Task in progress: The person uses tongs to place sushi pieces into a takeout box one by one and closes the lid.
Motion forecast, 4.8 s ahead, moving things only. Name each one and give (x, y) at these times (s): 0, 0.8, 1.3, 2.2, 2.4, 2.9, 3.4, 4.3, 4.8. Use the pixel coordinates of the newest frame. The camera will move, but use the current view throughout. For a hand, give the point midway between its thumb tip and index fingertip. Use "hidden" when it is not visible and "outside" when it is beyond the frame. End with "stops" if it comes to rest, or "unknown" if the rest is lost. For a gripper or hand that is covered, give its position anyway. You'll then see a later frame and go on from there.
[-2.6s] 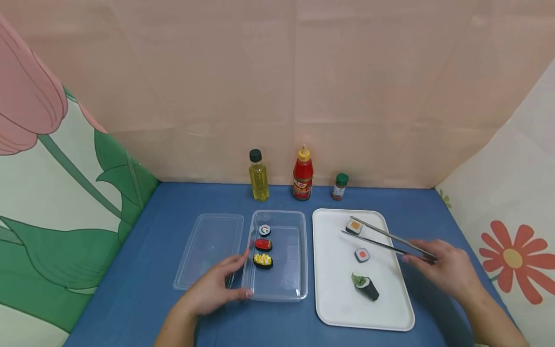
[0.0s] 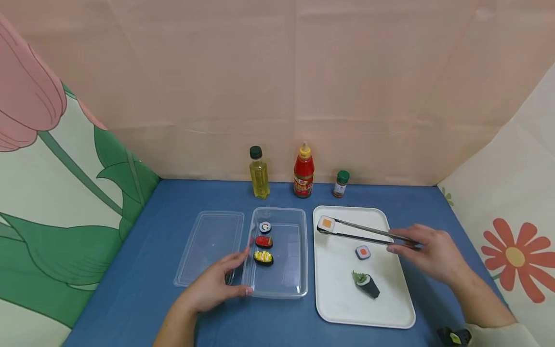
metal tongs: (371, 235) (348, 225) (332, 223) (315, 219) (313, 217) (309, 216) (309, 217) (317, 218) (328, 224)
square sushi roll with orange center: (326, 225) (304, 219) (289, 223) (281, 229) (279, 229) (279, 231) (284, 231) stops
right hand: (386, 244) (363, 232) (346, 227) (325, 218) (321, 216) (315, 216) (315, 216) (330, 217) (344, 225)

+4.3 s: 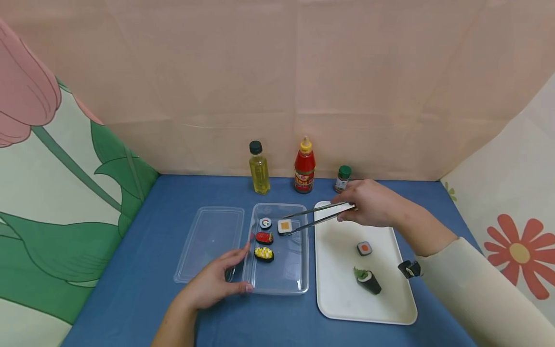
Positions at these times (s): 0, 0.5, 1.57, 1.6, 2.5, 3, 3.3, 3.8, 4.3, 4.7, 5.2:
metal tongs: (318, 215) (329, 221) (359, 234) (360, 233) (385, 246) (403, 255) (412, 262) (416, 265) (416, 263) (411, 256) (396, 247)
sushi roll with salmon-red center: (364, 248) (364, 248) (364, 248) (364, 248) (364, 248) (364, 248) (364, 248) (365, 250) (364, 248) (359, 242) (345, 236)
right hand: (331, 214) (346, 222) (374, 238) (375, 239) (398, 256) (415, 265) (425, 270) (430, 274) (429, 273) (425, 268) (411, 258)

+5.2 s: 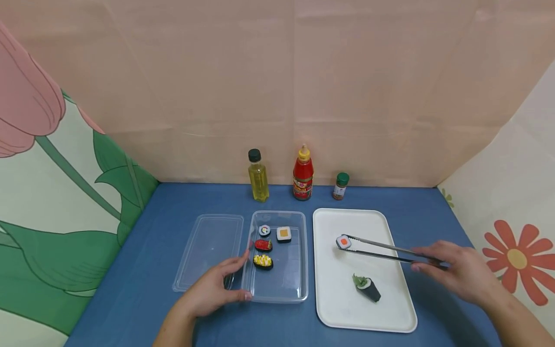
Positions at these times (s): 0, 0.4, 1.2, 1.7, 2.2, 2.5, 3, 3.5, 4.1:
metal tongs: (394, 253) (382, 245) (357, 239) (341, 239) (329, 238) (322, 236) (312, 233) stops
sushi roll with salmon-red center: (343, 242) (332, 237) (307, 237) (293, 242) (286, 247) (283, 248) stops
right hand: (409, 264) (399, 254) (373, 245) (354, 242) (340, 238) (332, 235) (319, 231) (312, 230) (316, 228)

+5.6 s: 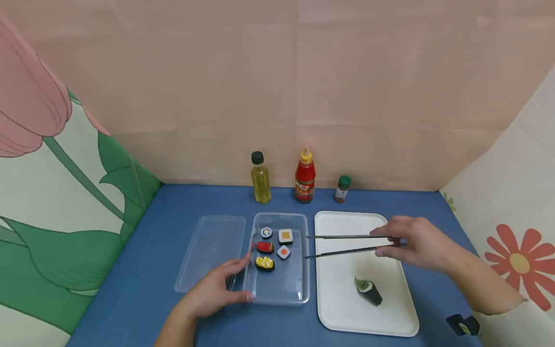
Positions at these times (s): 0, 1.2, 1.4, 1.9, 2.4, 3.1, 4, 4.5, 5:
metal tongs: (357, 244) (398, 267) (406, 271) (417, 287) (425, 297) (425, 296) (409, 282) (398, 273) (380, 263)
seaweed cone hand roll: (370, 292) (370, 292) (370, 292) (370, 292) (369, 290) (368, 288) (350, 276) (337, 271) (325, 265)
right hand: (370, 247) (414, 274) (420, 278) (434, 293) (440, 303) (441, 303) (423, 285) (410, 278) (395, 268)

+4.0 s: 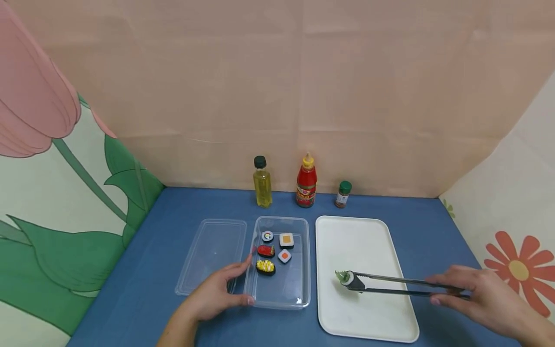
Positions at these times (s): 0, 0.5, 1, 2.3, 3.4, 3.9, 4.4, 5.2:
metal tongs: (410, 287) (399, 278) (382, 268) (338, 256) (314, 254) (310, 253) (314, 253) (334, 254)
seaweed cone hand roll: (351, 280) (339, 275) (327, 269) (292, 265) (286, 272) stops
right hand: (423, 291) (411, 283) (397, 273) (350, 256) (325, 249) (317, 250) (324, 250) (344, 255)

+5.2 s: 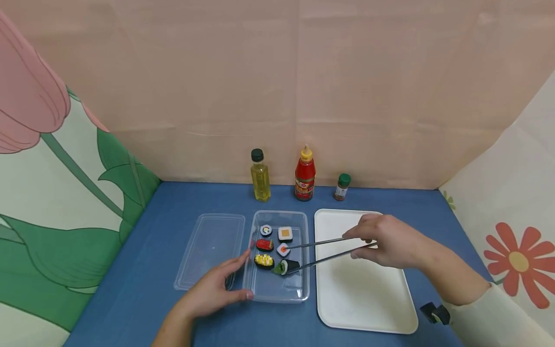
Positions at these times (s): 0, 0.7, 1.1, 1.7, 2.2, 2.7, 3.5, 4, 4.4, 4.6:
metal tongs: (333, 249) (356, 257) (371, 264) (395, 267) (418, 266) (435, 266) (448, 263) (441, 263) stops
right hand: (343, 250) (372, 263) (386, 273) (408, 278) (430, 279) (447, 278) (463, 277) (455, 287) (454, 291) (454, 293)

